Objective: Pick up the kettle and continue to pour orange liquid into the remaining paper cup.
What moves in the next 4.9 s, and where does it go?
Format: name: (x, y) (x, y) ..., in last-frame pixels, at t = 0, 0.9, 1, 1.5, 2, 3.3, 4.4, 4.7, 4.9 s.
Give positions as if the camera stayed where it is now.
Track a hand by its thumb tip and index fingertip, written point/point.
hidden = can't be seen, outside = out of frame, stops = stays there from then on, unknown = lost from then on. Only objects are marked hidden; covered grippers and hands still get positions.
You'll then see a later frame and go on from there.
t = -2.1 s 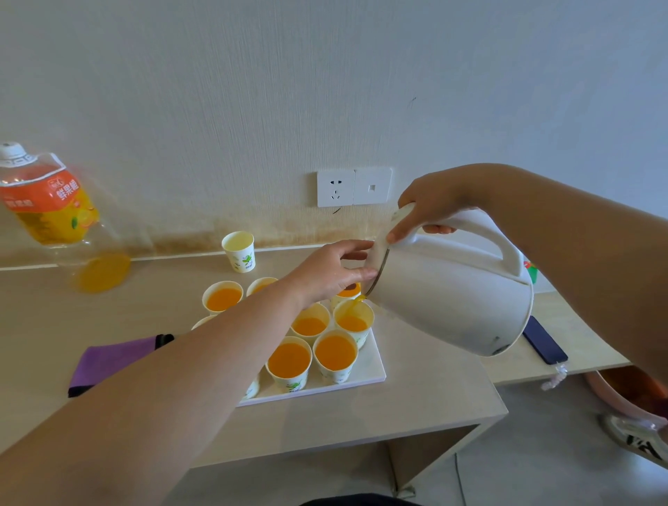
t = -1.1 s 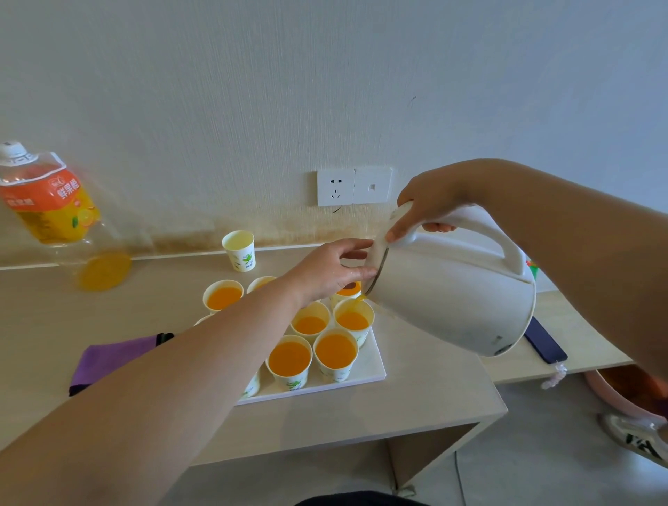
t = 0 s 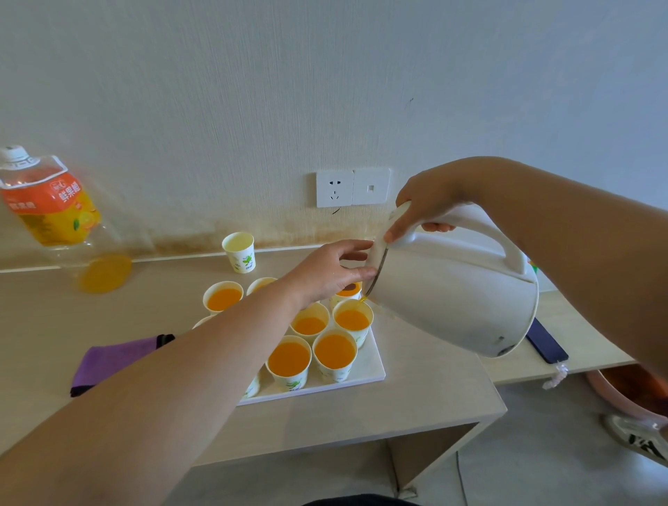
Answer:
white electric kettle: (453, 286) (450, 283) (449, 283) (450, 286) (443, 287) (388, 281) stops
left hand: (378, 268)/(377, 240) (376, 267)/(375, 239) (375, 267)/(375, 240) (374, 269)/(373, 241) (371, 272)/(373, 246) (317, 269)/(319, 240) stops
right hand: (384, 238)/(416, 229) (382, 237)/(414, 228) (381, 238)/(412, 228) (381, 240)/(411, 228) (377, 244)/(407, 234) (317, 237)/(348, 225) (310, 235)/(342, 221) stops

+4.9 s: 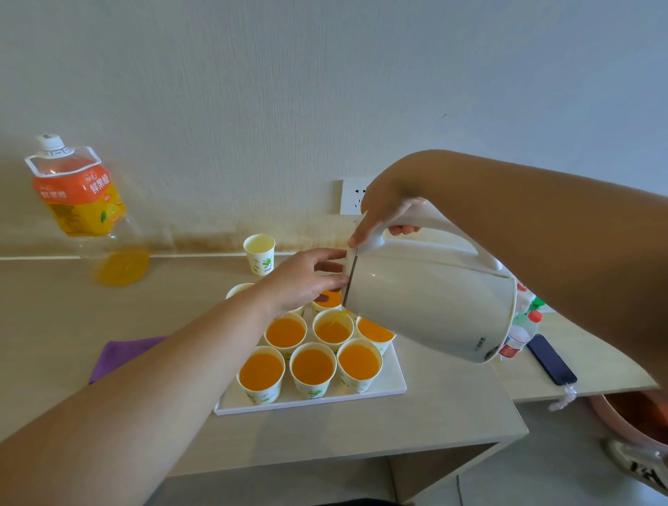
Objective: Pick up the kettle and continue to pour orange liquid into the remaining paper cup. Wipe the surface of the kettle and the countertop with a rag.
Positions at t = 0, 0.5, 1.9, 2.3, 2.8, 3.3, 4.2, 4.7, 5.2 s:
white electric kettle: (428, 293) (426, 290) (425, 297) (420, 295) (364, 255) (282, 251) (0, 315) outside (9, 305)
purple rag with black trim: (121, 353) (121, 353) (121, 353) (121, 353) (121, 353) (121, 353) (121, 353) (151, 351) (131, 281)
left hand: (350, 276)/(353, 252) (348, 275)/(351, 251) (347, 279)/(349, 254) (343, 274)/(346, 249) (318, 174)/(313, 177) (270, 145)/(262, 171) outside outside outside
right hand: (347, 244)/(378, 233) (345, 243)/(376, 231) (345, 247)/(377, 236) (346, 245)/(378, 237) (349, 187)/(361, 186) (241, 206)/(234, 192) (131, 354)/(129, 326) (134, 351)/(130, 339) (89, 239)/(82, 236)

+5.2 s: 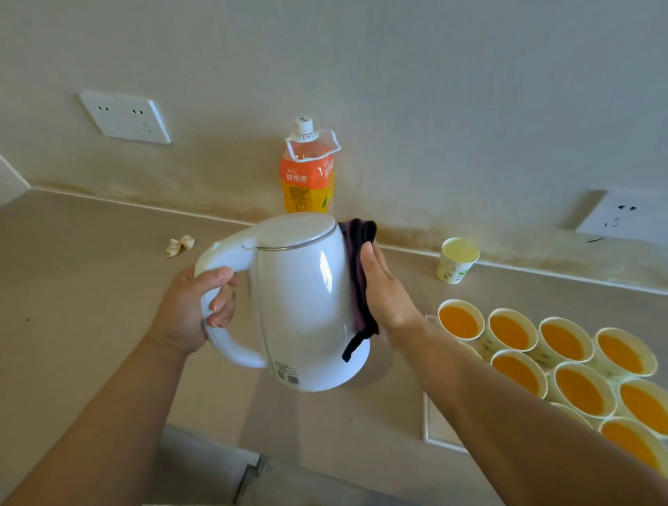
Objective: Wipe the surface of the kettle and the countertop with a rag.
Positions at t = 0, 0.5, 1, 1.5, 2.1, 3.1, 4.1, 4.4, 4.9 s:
white electric kettle: (301, 303) (318, 311) (303, 257) (320, 281) (326, 263) (287, 284) (335, 237) (381, 229) (396, 234)
purple rag with black trim: (360, 280) (400, 285) (360, 235) (403, 276) (387, 301) (395, 266) (371, 335) stops
left hand: (235, 274)/(237, 286) (236, 249)/(236, 266) (251, 233)/(248, 250) (227, 224)/(239, 239) (262, 240)/(264, 254) (229, 265)/(220, 288) (302, 217)/(293, 235) (364, 218)/(360, 204) (371, 224)/(369, 206)
right hand: (361, 242)/(342, 233) (378, 222)/(340, 255) (325, 275)/(333, 227) (367, 210)/(363, 248) (388, 260)/(359, 277) (369, 270)/(391, 255) (377, 303)/(370, 295) (424, 224)/(407, 232) (429, 221)/(423, 237)

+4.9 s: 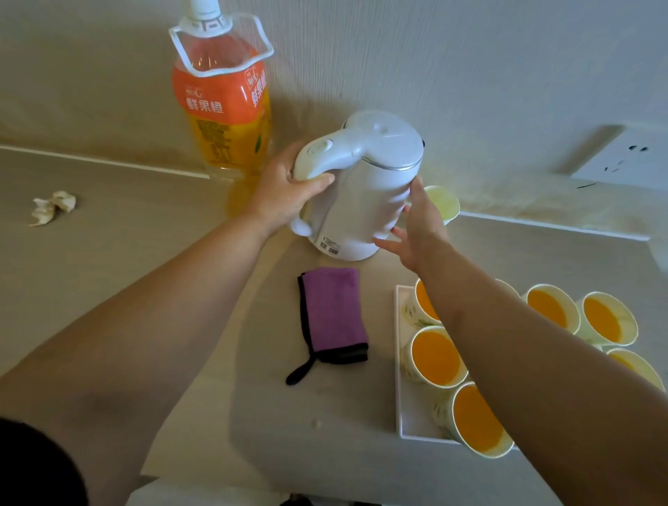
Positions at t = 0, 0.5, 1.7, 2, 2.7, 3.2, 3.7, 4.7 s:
white electric kettle: (361, 188) (344, 194) (338, 193) stops
white tray of juice-filled paper cups: (527, 360) (527, 360) (527, 360) (527, 360) (527, 360) (518, 370) (512, 360) (543, 330)
left hand: (328, 178)/(325, 151) (303, 189)/(276, 157) (416, 402)/(397, 377) (403, 401)/(384, 381) (386, 387)/(385, 404) (385, 386)/(388, 406) (387, 370)/(381, 383) (414, 332)/(407, 335)
right hand: (406, 171)/(395, 189) (385, 190)/(386, 195) (589, 493)/(582, 493) (645, 441)/(644, 445) (602, 405)/(620, 424) (606, 403)/(611, 427) (620, 405)/(604, 408) (652, 387)/(639, 391)

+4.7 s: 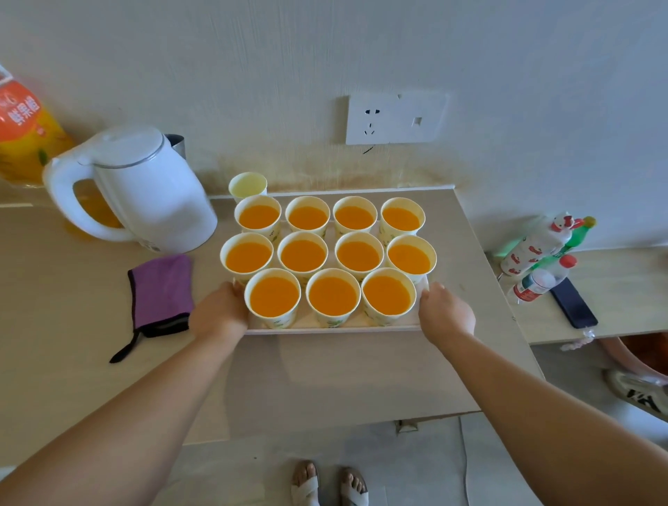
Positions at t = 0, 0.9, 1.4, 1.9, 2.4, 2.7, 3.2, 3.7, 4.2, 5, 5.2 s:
purple rag with black trim: (162, 295) (162, 295) (162, 295) (162, 295) (162, 295) (162, 295) (162, 295) (162, 295) (145, 306) (168, 329) (233, 287)
white tray of juice-filled paper cups: (331, 267) (353, 223) (350, 216) stops
left hand: (235, 295)/(233, 299) (266, 250)/(268, 259) (267, 242)/(268, 251) (268, 238)/(268, 248) (269, 240)/(269, 250) (269, 239)/(269, 247) (272, 259)/(265, 253) (111, 314)/(121, 307) (62, 356)/(77, 354) (115, 345)/(115, 344) (144, 343)/(152, 340)
right hand: (434, 296)/(431, 303) (442, 248)/(439, 253) (437, 236)/(435, 245) (438, 234)/(436, 241) (438, 238)/(435, 240) (433, 231)/(436, 239) (412, 258)/(418, 263) (191, 309)/(202, 278) (115, 325)/(124, 290) (141, 358)/(134, 325) (208, 306)/(210, 277)

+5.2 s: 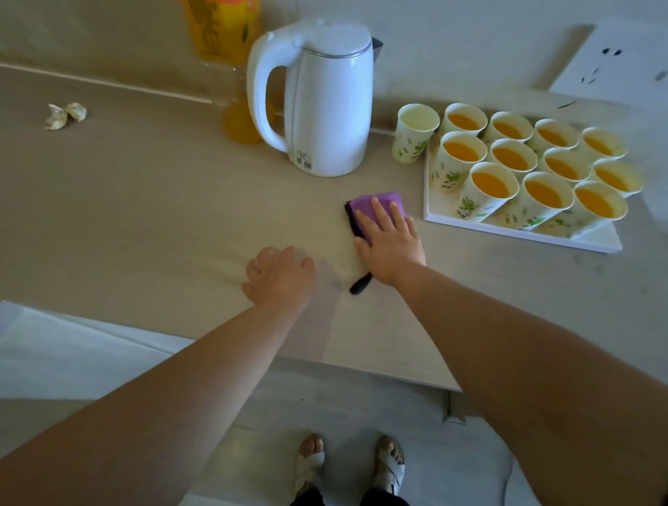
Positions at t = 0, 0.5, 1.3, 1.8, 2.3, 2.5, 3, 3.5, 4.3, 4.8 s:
purple rag with black trim: (382, 224) (541, 277) (619, 282) (655, 282) (640, 349) (561, 327) (427, 292) (380, 243) (309, 268) (253, 271)
left hand: (299, 256)/(297, 255) (478, 263)/(465, 247) (552, 277)/(526, 260) (558, 285)/(530, 262) (543, 311)/(518, 286) (498, 313)/(485, 284) (377, 293)/(363, 273) (332, 261)/(318, 258) (248, 266)/(251, 265) (195, 286)/(190, 270)
right hand: (356, 236)/(359, 208) (529, 289)/(526, 257) (606, 289)/(609, 259) (637, 292)/(638, 261) (610, 341)/(628, 313) (544, 342)/(542, 302) (404, 323)/(403, 276) (351, 260)/(358, 225) (304, 301)/(279, 272) (230, 306)/(218, 267)

